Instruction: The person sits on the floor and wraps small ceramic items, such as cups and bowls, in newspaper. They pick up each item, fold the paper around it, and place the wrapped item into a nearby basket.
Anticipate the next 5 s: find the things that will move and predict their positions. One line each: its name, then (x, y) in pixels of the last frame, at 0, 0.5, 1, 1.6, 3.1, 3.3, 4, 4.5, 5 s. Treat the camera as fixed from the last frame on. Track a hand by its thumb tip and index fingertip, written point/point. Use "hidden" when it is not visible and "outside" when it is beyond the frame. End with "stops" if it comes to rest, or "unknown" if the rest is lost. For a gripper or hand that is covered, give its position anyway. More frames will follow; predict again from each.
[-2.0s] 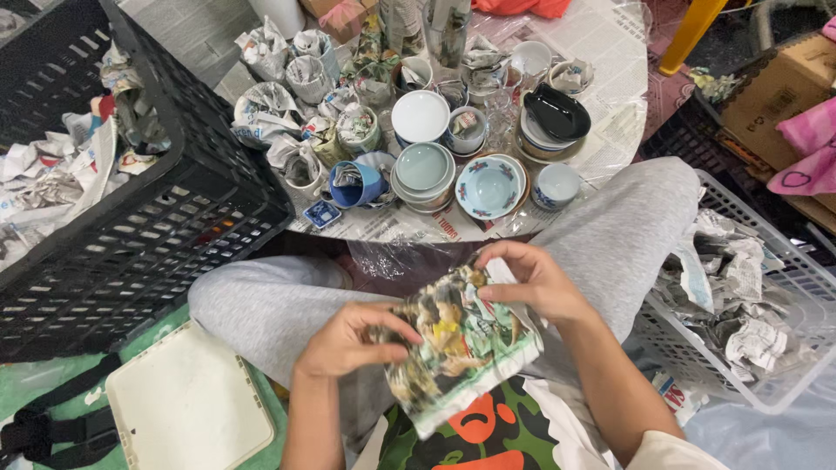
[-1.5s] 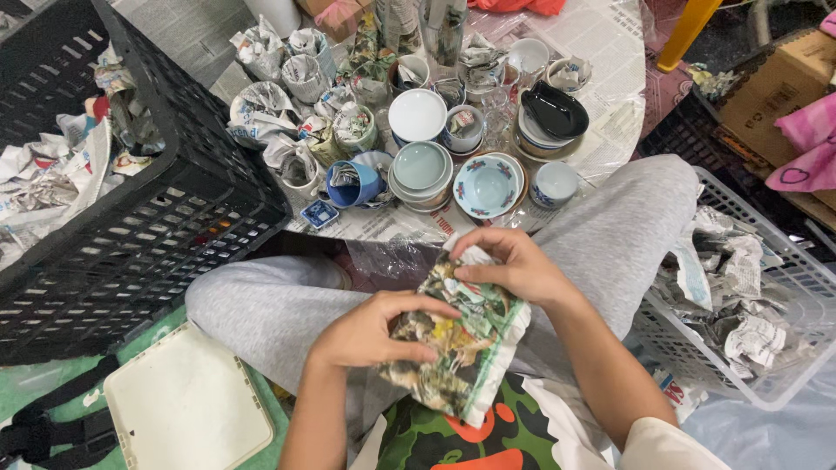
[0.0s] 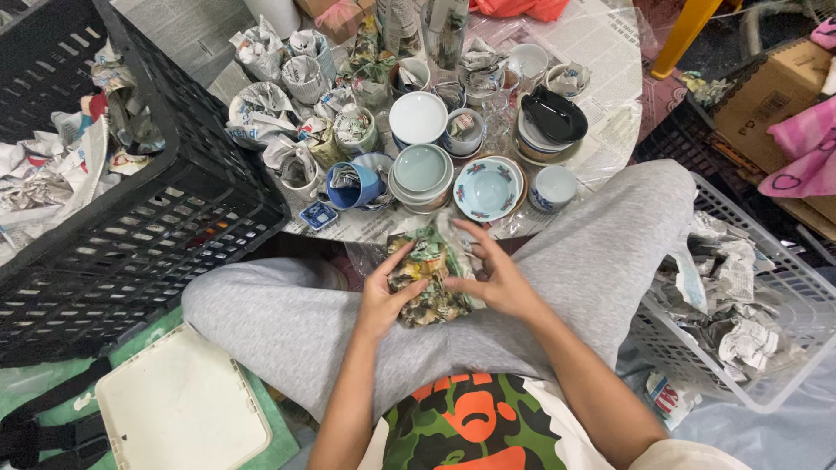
small colorful newspaper piece: (434, 274) (440, 285) (442, 291) (456, 291) (445, 274) (448, 281) (444, 286) (439, 274) (522, 300)
left hand: (427, 284)/(415, 244) (435, 287)/(431, 264) (435, 303)/(436, 287) (452, 322)/(455, 292) (434, 292)/(434, 274) (432, 299)/(437, 281) (433, 305)/(439, 287) (438, 297)/(434, 282) (499, 315)/(497, 295)
right hand: (449, 287)/(456, 223) (458, 301)/(447, 240) (462, 292)/(460, 263) (459, 265)/(463, 244) (451, 288)/(449, 267) (455, 280)/(451, 274) (451, 266)/(464, 249) (449, 284)/(442, 270) (551, 309)/(529, 300)

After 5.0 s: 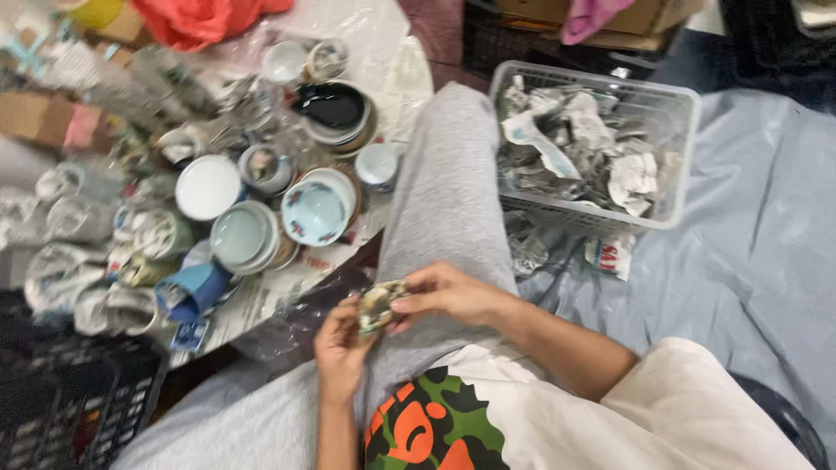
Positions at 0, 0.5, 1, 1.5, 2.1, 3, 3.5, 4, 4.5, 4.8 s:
small colorful newspaper piece: (380, 305) (565, 194) hidden hidden hidden hidden hidden hidden hidden hidden
large newspaper sheet with orange, yellow and green print: (159, 236) (159, 236) (159, 236) (159, 236) (159, 236) (129, 252) (118, 251) (111, 247) (76, 252) (174, 302)
left hand: (378, 328)/(363, 314) (438, 306)/(435, 270) (421, 297)/(421, 269) (399, 298)/(400, 269) (280, 347)/(274, 322) (200, 374)/(189, 357) (183, 361)/(127, 356) (190, 358)/(142, 347) (195, 356)/(142, 347) (167, 386)/(160, 354)
right hand: (397, 304)/(381, 305) (568, 199)/(573, 191) (541, 191)/(557, 189) (522, 179)/(540, 158) (237, 280)/(209, 267) (137, 264)/(133, 260) (131, 276)/(124, 265) (118, 275)/(112, 267) (82, 286)/(62, 280) (194, 335)/(171, 333)

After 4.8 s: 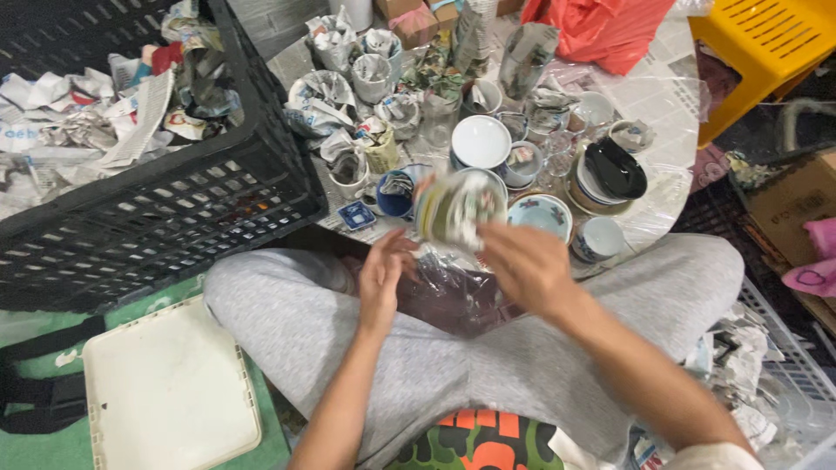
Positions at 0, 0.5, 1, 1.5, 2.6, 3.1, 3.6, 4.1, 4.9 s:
large newspaper sheet with orange, yellow and green print: (460, 209) (439, 283) (440, 284) (437, 287) (454, 285) (449, 279) (449, 277) (453, 266) (445, 281)
left hand: (399, 254)/(400, 226) (414, 266)/(427, 249) (420, 270)/(428, 251) (411, 266)/(425, 250) (422, 265)/(432, 250) (409, 260)/(419, 246) (410, 260)/(420, 244) (400, 255)/(403, 239) (382, 261)/(385, 238)
right hand: (484, 251)/(484, 238) (473, 301)/(479, 280) (472, 288)/(478, 278) (480, 300)/(484, 293) (505, 258)/(499, 253) (511, 272)/(510, 261) (514, 250)/(510, 241) (497, 297)/(510, 289) (516, 291)/(497, 297)

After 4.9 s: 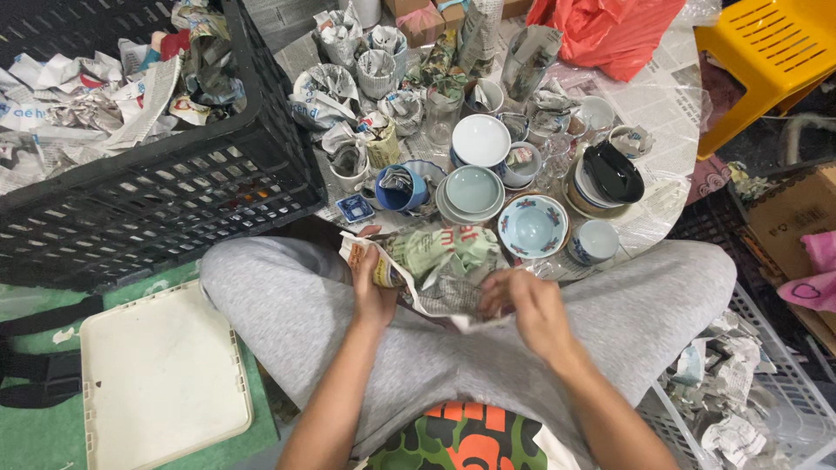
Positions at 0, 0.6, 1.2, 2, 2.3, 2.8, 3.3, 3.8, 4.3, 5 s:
large newspaper sheet with orange, yellow and green print: (434, 272) (450, 300) (451, 301) (450, 305) (457, 298) (452, 321) (447, 320) (453, 290) (456, 311) (455, 332)
left hand: (372, 249)/(377, 228) (429, 279)/(426, 251) (403, 267)/(417, 239) (403, 265)/(392, 227) (404, 262)/(408, 229) (423, 320)/(437, 295) (418, 304)/(426, 275) (424, 308)/(433, 274) (422, 303)/(431, 273) (407, 283)/(403, 251)
right hand: (502, 282)/(484, 288) (483, 329)/(461, 251) (466, 331)/(463, 258) (477, 323)/(484, 251) (484, 319)/(491, 253) (478, 330)/(460, 283) (475, 329)/(466, 275) (476, 333)/(473, 289) (547, 253)/(546, 246) (536, 246)/(549, 240)

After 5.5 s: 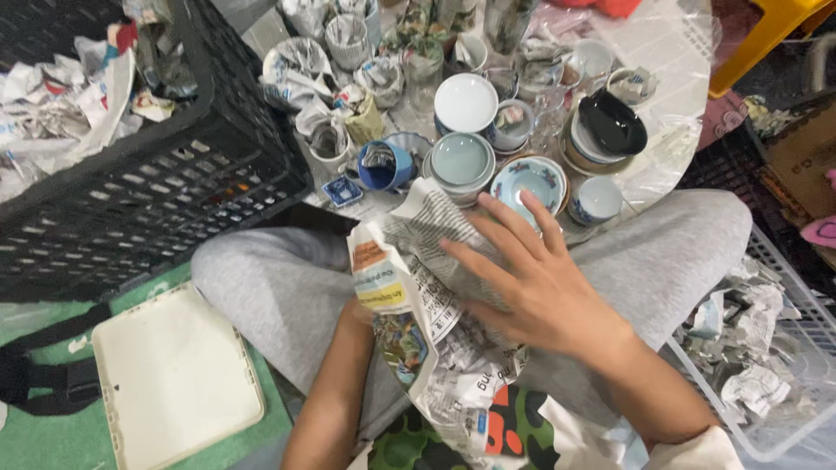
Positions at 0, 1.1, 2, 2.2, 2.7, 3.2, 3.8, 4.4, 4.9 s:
large newspaper sheet with orange, yellow and green print: (431, 307) (409, 306) (435, 302) (441, 287) (430, 261) (423, 250) (433, 255) stops
white ceramic cup with black characters: hidden (443, 304) (508, 227) (521, 223) (579, 217) (461, 275) (444, 280) (449, 291) (447, 293)
small crumpled black-and-white newspaper wad: hidden hidden (509, 234) (522, 228) (593, 227) (459, 277) (442, 281) (450, 298) (445, 305)
left hand: (414, 284)/(414, 243) (419, 293)/(415, 244) (418, 305)/(408, 246) (419, 311)/(417, 250) (391, 274)/(391, 231) (398, 280)/(419, 260) (413, 281)/(425, 259) (412, 280)/(425, 263) (420, 283)/(421, 262)
right hand: (472, 309)/(452, 245) (481, 351)/(449, 254) (536, 246)/(534, 193) (541, 237)/(544, 193) (617, 234)/(591, 186) (476, 257)/(462, 241) (452, 290)/(449, 267) (457, 300)/(445, 283) (458, 301)/(437, 285)

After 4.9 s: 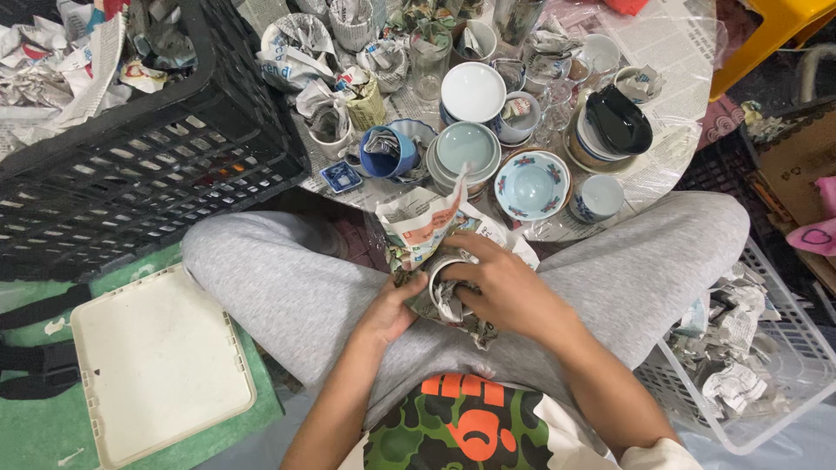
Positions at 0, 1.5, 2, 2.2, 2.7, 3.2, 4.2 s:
large newspaper sheet with orange, yellow and green print: (434, 245) (445, 244) (463, 260) (466, 269) (462, 272) stops
white ceramic cup with black characters: (449, 287) (458, 282) (456, 111) (413, 55) (392, 74) (397, 88) (405, 94)
small crumpled black-and-white newspaper wad: (451, 299) (480, 310) (489, 140) (427, 78) (397, 93) (414, 102) (476, 278)
left hand: (421, 277)/(422, 255) (431, 281)/(433, 254) (414, 257)/(422, 250) (425, 267)/(431, 256) stops
right hand: (463, 295)/(443, 278) (475, 276)/(481, 261) (489, 107)/(501, 123) (436, 49)/(449, 57) (413, 70)/(421, 63) (411, 74)/(420, 62) (467, 309)/(462, 250)

